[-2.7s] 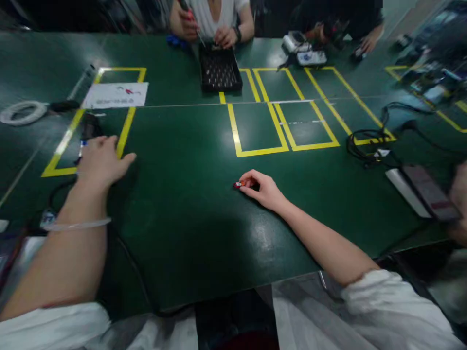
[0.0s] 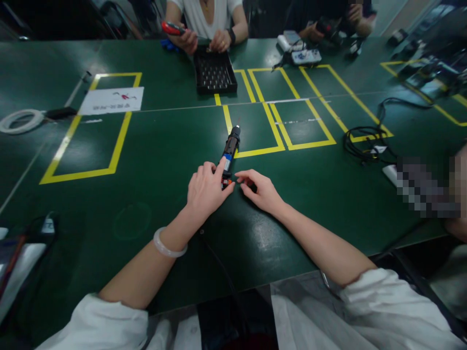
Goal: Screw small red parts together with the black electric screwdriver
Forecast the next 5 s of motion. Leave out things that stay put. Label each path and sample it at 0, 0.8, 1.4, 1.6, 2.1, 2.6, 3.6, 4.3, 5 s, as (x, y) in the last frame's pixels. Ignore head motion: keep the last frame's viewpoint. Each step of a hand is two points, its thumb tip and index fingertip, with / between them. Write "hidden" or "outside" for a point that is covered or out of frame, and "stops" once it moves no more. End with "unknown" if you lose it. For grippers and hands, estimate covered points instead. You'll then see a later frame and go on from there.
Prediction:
black electric screwdriver: (228, 156) (96, 147) (87, 148) stops
small red part: (229, 182) (99, 168) (145, 161) (163, 159) (232, 193) stops
left hand: (232, 183)/(225, 159) (114, 165)/(91, 155) (100, 158)/(88, 160) (162, 154)/(161, 153) (231, 190)/(234, 171) (229, 184)/(231, 186) (232, 197)/(230, 191) stops
right hand: (243, 186)/(235, 178) (243, 187)/(235, 179) (243, 189)/(234, 180) (242, 189)/(234, 181) (233, 198)/(231, 192) (235, 196)/(233, 191) stops

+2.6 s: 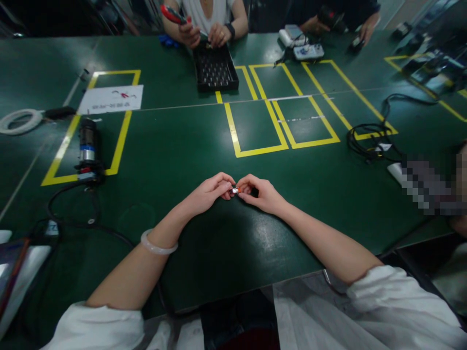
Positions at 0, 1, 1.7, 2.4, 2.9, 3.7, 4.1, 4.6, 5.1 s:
left hand: (233, 184)/(235, 186) (237, 197)/(234, 191) (237, 199)/(235, 189) (238, 197)/(236, 190) (237, 197)/(234, 191) (237, 199)/(234, 191) (237, 198)/(232, 192) stops

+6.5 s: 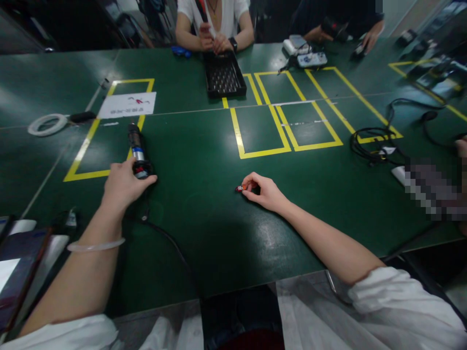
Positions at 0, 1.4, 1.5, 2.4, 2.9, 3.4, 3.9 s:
black electric screwdriver: (138, 152) (237, 157) (237, 157) (152, 154) (125, 149) stops
small red part: (239, 189) (241, 184) (241, 184) (154, 175) (129, 168) (196, 163) (239, 190)
left hand: (158, 175)/(140, 161) (246, 187)/(237, 164) (245, 184)/(237, 163) (164, 173)/(147, 160) (140, 166)/(124, 164) (193, 162)/(196, 159) (239, 183)/(244, 181)
right hand: (244, 193)/(244, 188) (251, 184)/(245, 184) (252, 184)/(245, 181) (249, 187)/(242, 184) (248, 187)/(242, 186) (247, 187)/(241, 185) (239, 196)/(241, 190)

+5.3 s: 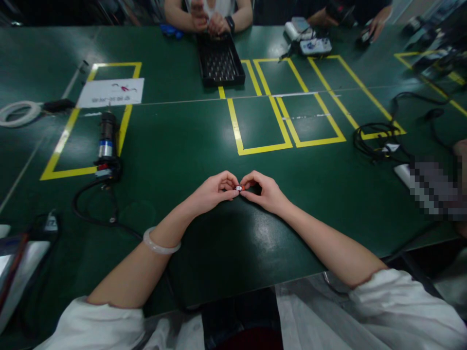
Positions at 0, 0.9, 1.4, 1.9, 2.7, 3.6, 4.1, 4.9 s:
black electric screwdriver: (107, 143) (107, 143) (120, 146) (130, 148) (239, 158) (240, 159) (237, 156) (113, 142)
small red part: (239, 189) (239, 188) (239, 188) (239, 187) (244, 183) (238, 182) (234, 182) (120, 162)
left hand: (241, 195)/(238, 187) (221, 181)/(223, 162) unknown
right hand: (242, 193)/(242, 187) (243, 191)/(243, 187) (244, 191)/(243, 187) (243, 191)/(243, 186) (246, 186)/(247, 183) (246, 188)/(237, 186) (250, 188)/(238, 177) (247, 189)/(239, 186)

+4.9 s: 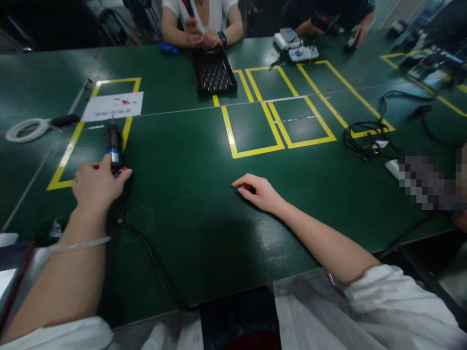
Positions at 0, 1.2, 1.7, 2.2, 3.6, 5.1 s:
black electric screwdriver: (113, 152) (100, 149) stops
small red part: (120, 170) (221, 182) (232, 190) stops
left hand: (133, 169)/(114, 159) (222, 176)/(228, 168) (231, 181)/(233, 189) (234, 190)/(235, 192) (235, 195)/(231, 186) (229, 183)/(230, 180)

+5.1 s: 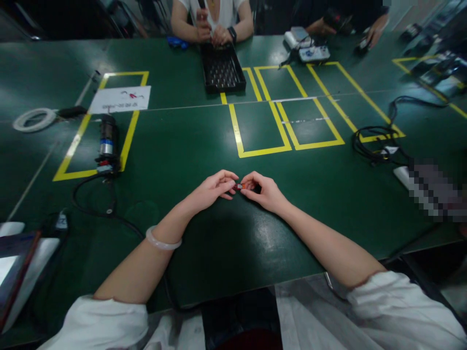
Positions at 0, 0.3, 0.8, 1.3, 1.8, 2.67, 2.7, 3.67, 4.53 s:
black electric screwdriver: (107, 143) (107, 143) (137, 147) (165, 150) (236, 158) (236, 158) (236, 157) (143, 148) (115, 148)
small red part: (239, 187) (239, 187) (239, 187) (240, 185) (246, 179) (239, 181) (239, 181) (147, 169) (187, 155)
left hand: (236, 183)/(237, 180) (185, 163)/(179, 153) unknown
right hand: (241, 192)/(242, 187) (242, 192)/(243, 187) (242, 193)/(242, 188) (243, 189)/(244, 184) (248, 183)/(249, 179) (250, 182)/(244, 176) (250, 182)/(245, 176) (247, 189)/(240, 182) (246, 189)/(240, 184)

